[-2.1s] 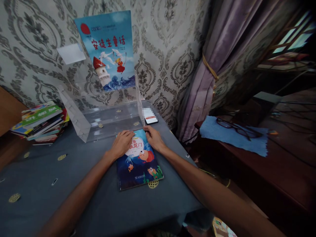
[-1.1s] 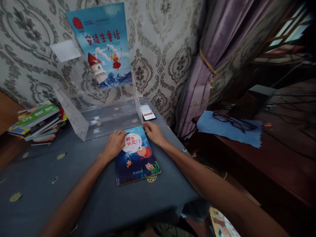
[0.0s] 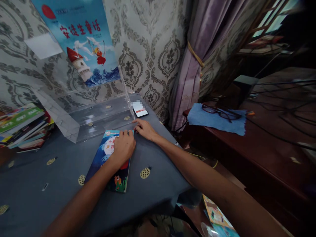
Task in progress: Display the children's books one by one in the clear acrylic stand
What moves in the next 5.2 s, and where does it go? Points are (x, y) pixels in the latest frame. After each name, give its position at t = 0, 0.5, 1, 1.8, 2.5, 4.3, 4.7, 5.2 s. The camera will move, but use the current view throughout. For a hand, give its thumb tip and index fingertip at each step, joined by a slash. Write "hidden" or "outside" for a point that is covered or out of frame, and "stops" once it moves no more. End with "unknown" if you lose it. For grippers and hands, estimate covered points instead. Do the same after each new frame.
blue children's book with carp cover: (112, 160) (111, 159) (112, 159) (116, 154) (119, 150) stops
left hand: (133, 139)/(131, 136) (132, 135)/(129, 136) (133, 136)/(130, 137) (123, 179)/(126, 154) (128, 154)/(130, 146) (132, 221)/(154, 202) (116, 134)/(125, 134) (127, 145)/(132, 145)
right hand: (136, 127)/(130, 123) (137, 126)/(131, 121) (135, 126)/(128, 122) (130, 130)/(126, 127) stops

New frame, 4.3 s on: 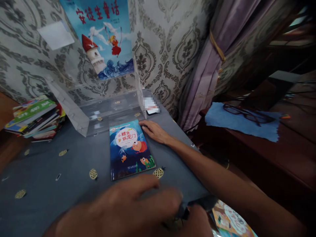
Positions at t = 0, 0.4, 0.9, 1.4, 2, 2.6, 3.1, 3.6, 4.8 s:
left hand: (157, 233)/(184, 215) (127, 131)/(135, 131) (138, 143)/(143, 143) (151, 169)/(148, 154) (152, 168)/(149, 155) (150, 166)/(149, 158) (150, 167)/(149, 158) (143, 173)/(146, 161) (110, 193)/(116, 181)
right hand: (142, 127)/(136, 125) (143, 125)/(136, 122) (143, 126)/(136, 123) (142, 127)/(136, 125) (147, 141)/(141, 140) (152, 152)/(144, 151) (152, 154)/(144, 154) (155, 171)/(149, 171) (120, 204)/(114, 196)

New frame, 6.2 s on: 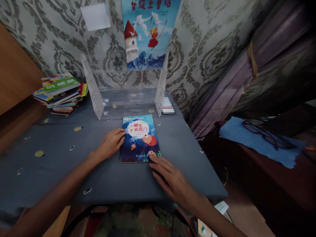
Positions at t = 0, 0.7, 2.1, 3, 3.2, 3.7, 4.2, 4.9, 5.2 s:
blue children's book with carp cover: (139, 138) (140, 139) (141, 142) (137, 106) (141, 138) (143, 143) stops
left hand: (124, 137)/(128, 134) (125, 127)/(129, 123) (129, 128)/(130, 126) (118, 108)/(120, 103) (127, 151)/(132, 138) (122, 154)/(138, 148) (122, 151)/(138, 145) (134, 126)/(139, 121) (134, 125)/(139, 121)
right hand: (156, 172)/(147, 166) (148, 128)/(144, 124) (149, 125)/(148, 120) (163, 106)/(153, 106) (159, 146)/(149, 141) (159, 153)/(151, 149) (161, 149)/(150, 145) (141, 129)/(133, 123) (143, 125)/(141, 119)

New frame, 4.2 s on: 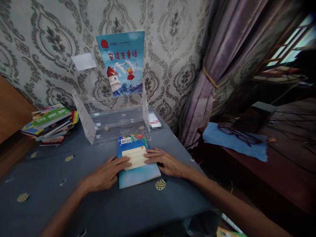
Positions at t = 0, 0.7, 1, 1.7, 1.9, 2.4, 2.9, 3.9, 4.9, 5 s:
blue children's book with carp cover: (136, 160) (137, 161) (137, 161) (129, 165) (129, 164) (121, 171) (123, 170) stops
left hand: (117, 175)/(132, 166) (126, 146)/(130, 140) (127, 145)/(130, 140) (123, 148)/(128, 143) (125, 148)/(129, 145) (138, 153)/(132, 148) (145, 156)/(140, 150) stops
right hand: (154, 166)/(143, 164) (133, 148)/(125, 143) (135, 144)/(132, 138) (134, 152)/(134, 143) (135, 151)/(135, 143) (145, 139)/(139, 139) (149, 137)/(143, 138) (150, 137)/(145, 139) (150, 139)/(148, 146) (149, 140)/(149, 147)

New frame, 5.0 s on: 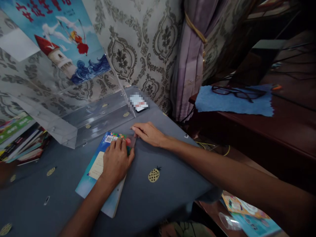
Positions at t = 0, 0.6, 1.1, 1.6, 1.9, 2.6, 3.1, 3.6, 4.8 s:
blue children's book with carp cover: (108, 170) (108, 172) (112, 167) (111, 167) (114, 161) (118, 156) (116, 153) stops
left hand: (131, 147)/(127, 141) (125, 147)/(126, 144) (118, 144)/(121, 139) (120, 145)/(122, 139) (121, 141)/(122, 135) (118, 136)/(120, 130) (136, 171)/(135, 156) (138, 173)/(138, 159) (137, 173)/(138, 163)
right hand: (132, 128)/(134, 136) (129, 142)/(131, 143) (126, 137)/(121, 136) (127, 148)/(120, 143) (127, 141)/(120, 136) (123, 134)/(120, 128) (123, 134)/(119, 127) (125, 138)/(120, 135) (148, 166)/(135, 163)

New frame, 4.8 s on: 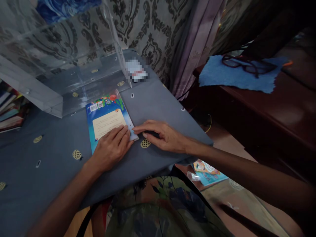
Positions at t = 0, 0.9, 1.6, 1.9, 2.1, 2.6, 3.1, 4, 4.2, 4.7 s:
blue children's book with carp cover: (110, 122) (110, 123) (109, 124) (108, 125) (107, 125) (107, 127) (107, 126) (104, 128) (106, 127) (113, 126)
left hand: (132, 141)/(133, 132) (129, 139)/(132, 132) (132, 141)/(132, 133) (130, 144)/(131, 133) (114, 143)/(120, 130) (108, 142)/(111, 128) (110, 154)/(124, 145) (92, 163)/(100, 155) (92, 152)/(100, 143) (90, 121)/(95, 113)
right hand: (144, 134)/(131, 131) (144, 134)/(130, 132) (141, 139)/(130, 136) (139, 141)/(131, 140) (139, 140)/(130, 140) (139, 141)/(131, 141) (139, 146)/(127, 144) (132, 146)/(125, 142) (123, 133)/(117, 126) (112, 105)/(108, 100)

